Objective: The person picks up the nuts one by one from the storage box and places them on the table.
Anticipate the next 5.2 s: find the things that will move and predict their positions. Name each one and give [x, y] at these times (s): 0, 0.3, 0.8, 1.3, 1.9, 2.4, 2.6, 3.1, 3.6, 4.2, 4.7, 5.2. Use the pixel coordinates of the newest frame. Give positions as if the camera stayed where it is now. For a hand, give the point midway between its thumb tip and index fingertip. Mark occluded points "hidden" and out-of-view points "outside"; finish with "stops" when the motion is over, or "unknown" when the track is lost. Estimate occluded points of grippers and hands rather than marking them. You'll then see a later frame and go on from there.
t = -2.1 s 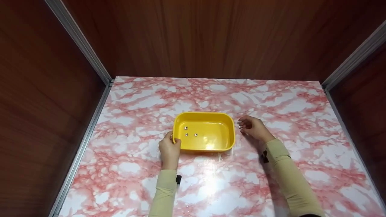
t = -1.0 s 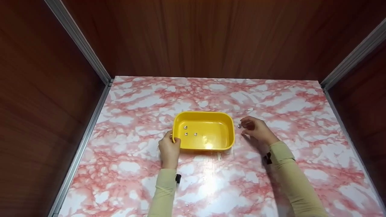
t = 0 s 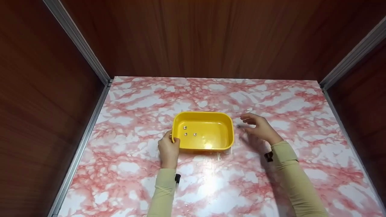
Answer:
right hand: [245, 121] [244, 120] [241, 118] [240, 116] [238, 115] [235, 113] [233, 112] [231, 110] [227, 110] [219, 110] [215, 111] [212, 111]

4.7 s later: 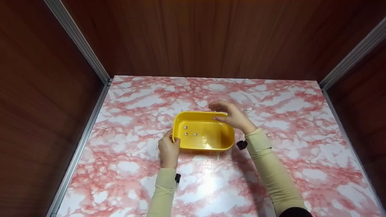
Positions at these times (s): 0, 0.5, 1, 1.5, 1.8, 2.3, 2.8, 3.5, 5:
right hand: [215, 110] [212, 110] [206, 112] [204, 113] [203, 113] [201, 113] [200, 114] [198, 116] [198, 126]

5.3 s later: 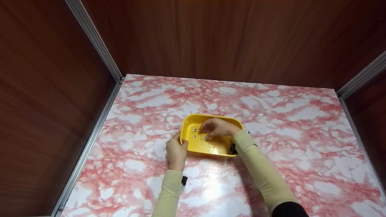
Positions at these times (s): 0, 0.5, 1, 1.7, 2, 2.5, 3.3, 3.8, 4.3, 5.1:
small silver nut: [204, 138] [204, 138] [204, 138] [204, 138] [204, 138] [204, 136] [206, 128] [207, 126] [209, 126] [212, 125]
right hand: [207, 132] [206, 134] [206, 135] [205, 134] [205, 133] [205, 131] [206, 124] [207, 122] [209, 121] [212, 120]

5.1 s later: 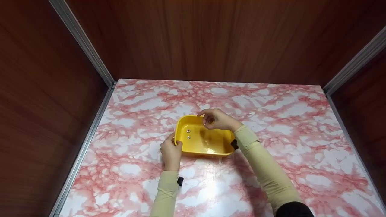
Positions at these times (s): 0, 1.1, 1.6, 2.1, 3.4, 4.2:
small silver nut: [204, 125] [210, 124] [213, 126] [216, 127] [224, 126] [230, 125]
right hand: [205, 120] [211, 119] [214, 121] [216, 122] [225, 121] [232, 120]

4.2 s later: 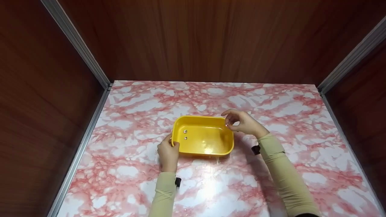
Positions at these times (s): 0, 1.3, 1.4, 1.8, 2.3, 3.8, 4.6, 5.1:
small silver nut: [227, 125] [236, 125] [237, 125] [241, 125] [244, 126] [246, 128] [244, 130] [243, 130]
right hand: [228, 120] [237, 119] [238, 119] [242, 120] [246, 120] [247, 123] [247, 125] [245, 125]

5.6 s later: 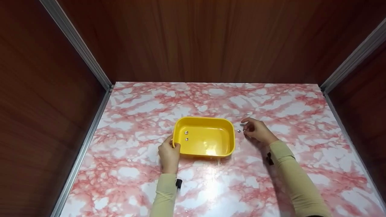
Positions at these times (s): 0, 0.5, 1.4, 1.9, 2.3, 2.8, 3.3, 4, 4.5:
right hand: [246, 125] [246, 125] [246, 126] [247, 127] [247, 127] [250, 125] [250, 123] [245, 118] [237, 116]

